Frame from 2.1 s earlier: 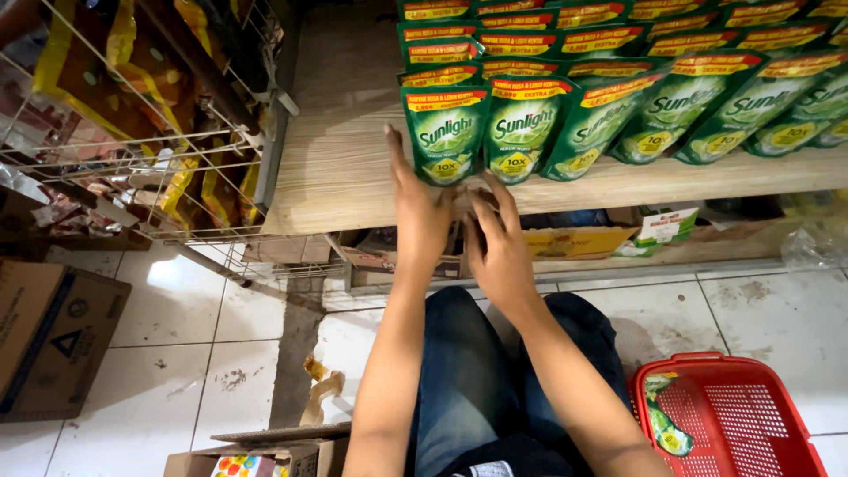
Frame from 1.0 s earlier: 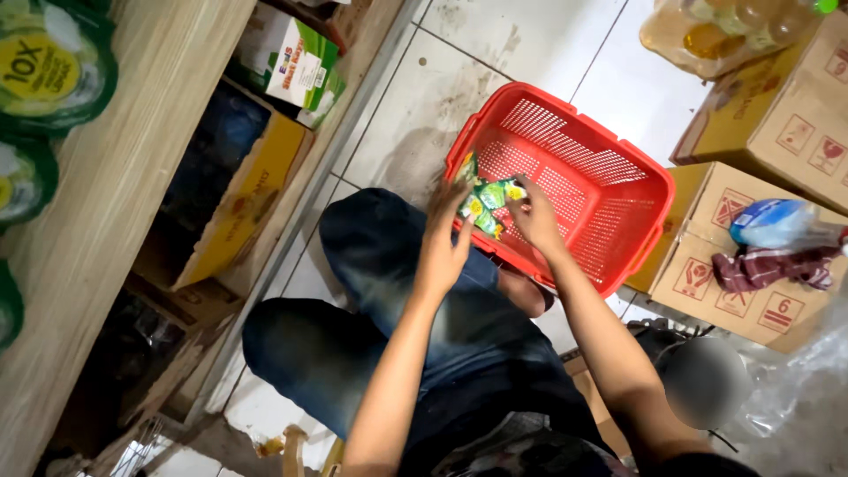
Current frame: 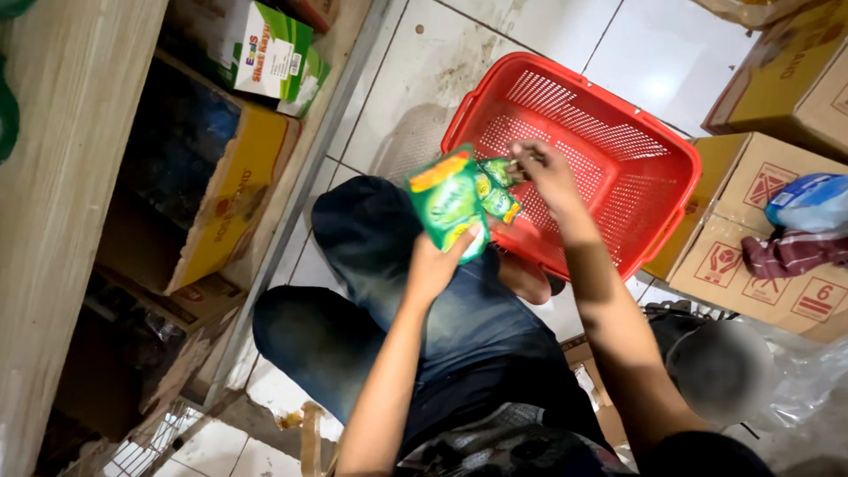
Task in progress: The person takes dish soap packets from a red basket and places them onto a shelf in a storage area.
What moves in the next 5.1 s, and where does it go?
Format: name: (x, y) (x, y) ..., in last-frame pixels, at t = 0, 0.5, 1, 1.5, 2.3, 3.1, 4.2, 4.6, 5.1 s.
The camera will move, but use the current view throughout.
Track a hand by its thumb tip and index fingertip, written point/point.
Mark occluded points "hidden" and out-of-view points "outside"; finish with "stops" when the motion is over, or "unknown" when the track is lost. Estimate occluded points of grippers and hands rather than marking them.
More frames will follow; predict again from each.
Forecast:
green Sunlight dish soap pouch: (448, 201) (425, 209) (415, 226) (286, 328) outside outside outside outside outside
green Sunlight dish soap pouch: (501, 172) (501, 172) (510, 188) (446, 264) outside outside outside outside outside
left hand: (477, 230)/(475, 220) (458, 239)/(452, 230) (453, 248)/(438, 232) (356, 285)/(349, 269) outside/(191, 472) outside outside outside outside
right hand: (518, 154)/(510, 153) (494, 214)/(506, 207) (512, 202)/(518, 189) (475, 240)/(470, 220) (119, 403)/(137, 395) outside outside outside outside

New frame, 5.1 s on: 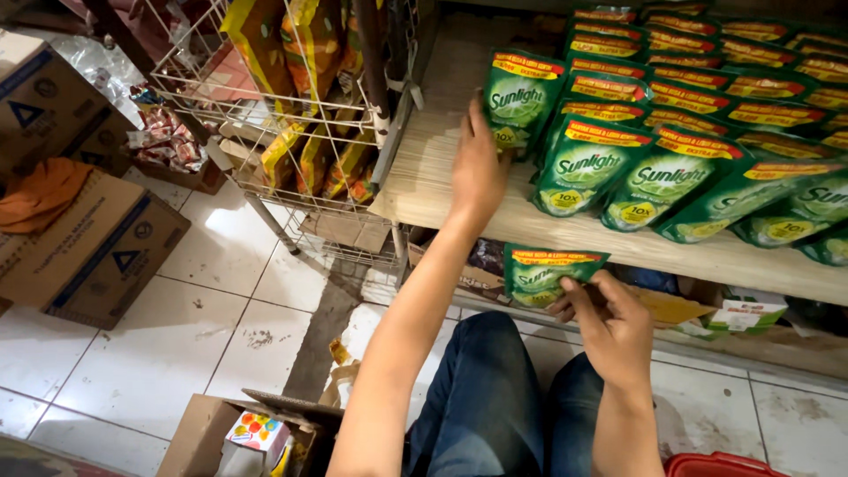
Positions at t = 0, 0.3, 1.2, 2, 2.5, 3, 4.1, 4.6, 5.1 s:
green Sunlight dish soap pouch: (549, 277) (546, 264) (505, 127) (515, 128) stops
green Sunlight dish soap pouch: (519, 103) (523, 53) stops
green Sunlight dish soap pouch: hidden hidden hidden outside outside outside outside (742, 454) (686, 381)
left hand: (510, 152)/(471, 90) (476, 209)/(471, 180) (505, 170)/(469, 109) (596, 294)/(591, 233) outside outside outside (712, 458)/(702, 452) (643, 386)/(646, 398)
right hand: (566, 285)/(564, 280) (561, 274)/(558, 268) (524, 294)/(520, 275) (606, 286)/(661, 237) outside outside outside outside (713, 403)/(715, 402)

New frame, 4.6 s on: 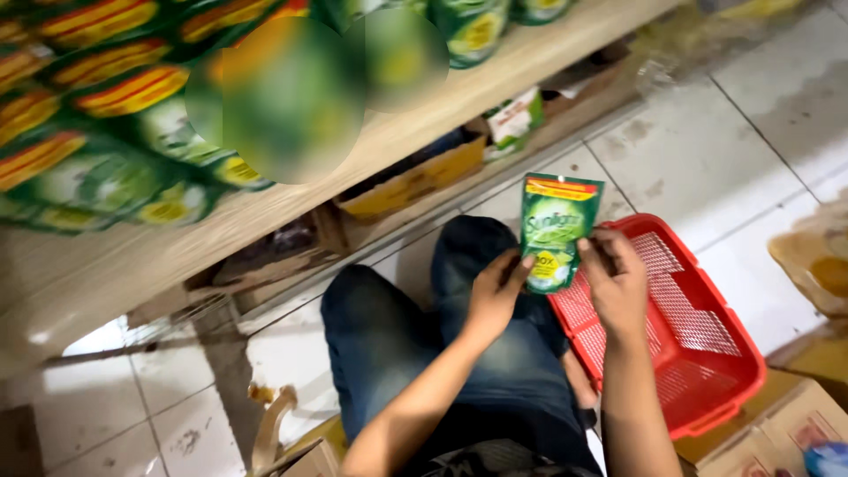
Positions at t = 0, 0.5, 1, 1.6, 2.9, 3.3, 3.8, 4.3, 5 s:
green Sunlight dish soap pouch: (556, 232) (469, 226) (428, 238) (405, 237) (337, 254) (210, 249) (84, 166) (92, 170) (69, 170)
left hand: (531, 262)/(529, 258) (432, 269)/(447, 270) (377, 281)/(387, 292) (359, 303)/(360, 283) (311, 325)/(305, 313) (209, 324)/(155, 308) (83, 222)/outside (150, 206)/(17, 213) (258, 161)/(174, 134)
right hand: (582, 245)/(586, 240) (483, 239)/(487, 234) (442, 257)/(447, 246) (418, 254)/(421, 250) (356, 291)/(356, 288) (245, 278)/(247, 275) (194, 297)/(173, 249) (273, 267)/(261, 238) (317, 120)/(364, 68)

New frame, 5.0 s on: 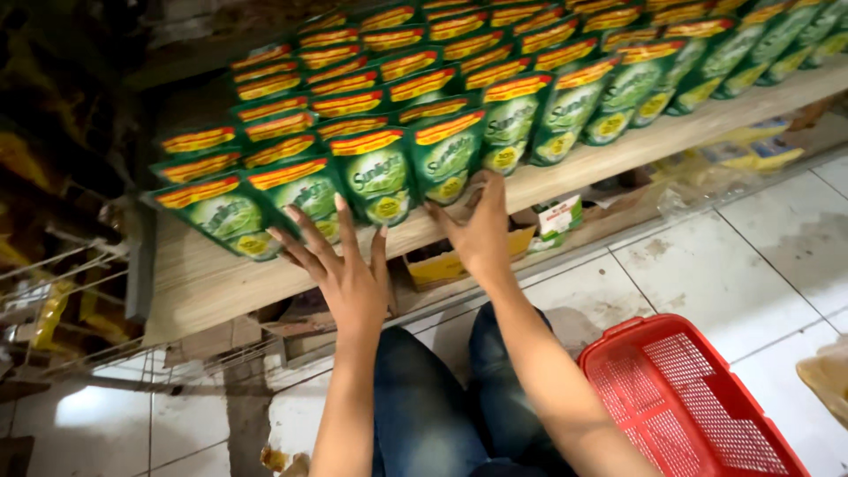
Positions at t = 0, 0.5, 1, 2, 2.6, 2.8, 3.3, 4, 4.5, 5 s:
red plastic basket: (682, 404) (682, 404) (682, 404) (667, 408) (668, 404) (672, 409) (674, 407) (664, 386) stops
left hand: (382, 228)/(343, 199) (423, 222)/(390, 182) (486, 249)/(471, 211) (582, 355)/(596, 324) (586, 352)/(594, 322) (587, 355)/(594, 323) (590, 350)/(601, 317) (632, 408)/(673, 384) (582, 428)/(627, 408) outside
right hand: (430, 205)/(473, 175) (449, 203)/(489, 172) (525, 264)/(569, 230) outside outside outside outside (668, 466)/outside outside outside

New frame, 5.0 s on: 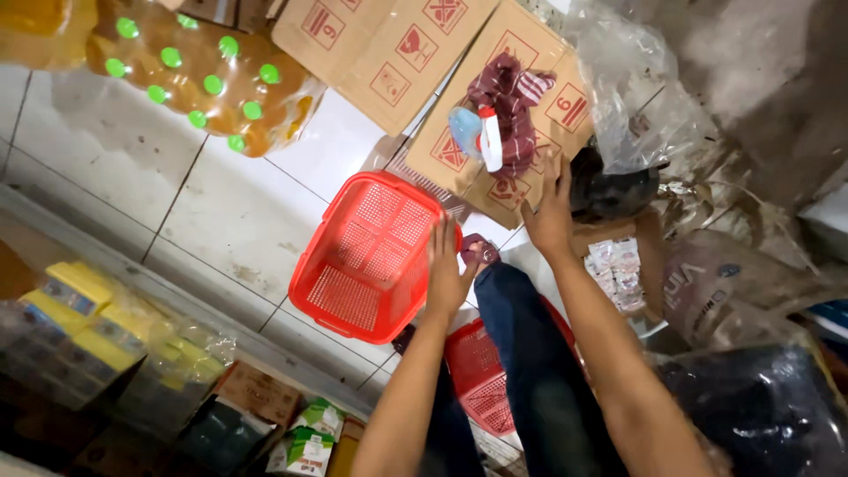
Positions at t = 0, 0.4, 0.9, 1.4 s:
blue spray bottle with white trigger: (474, 134) (505, 161) (445, 353) outside
maroon striped cloth: (510, 106) (530, 133) (503, 303) (408, 381)
left hand: (480, 248)/(450, 213) (503, 200)/(494, 161) (433, 329)/(424, 302) (366, 359)/(344, 330)
right hand: (522, 201)/(550, 153) (516, 199)/(518, 155) (503, 308)/(515, 297) (429, 338)/(439, 298)

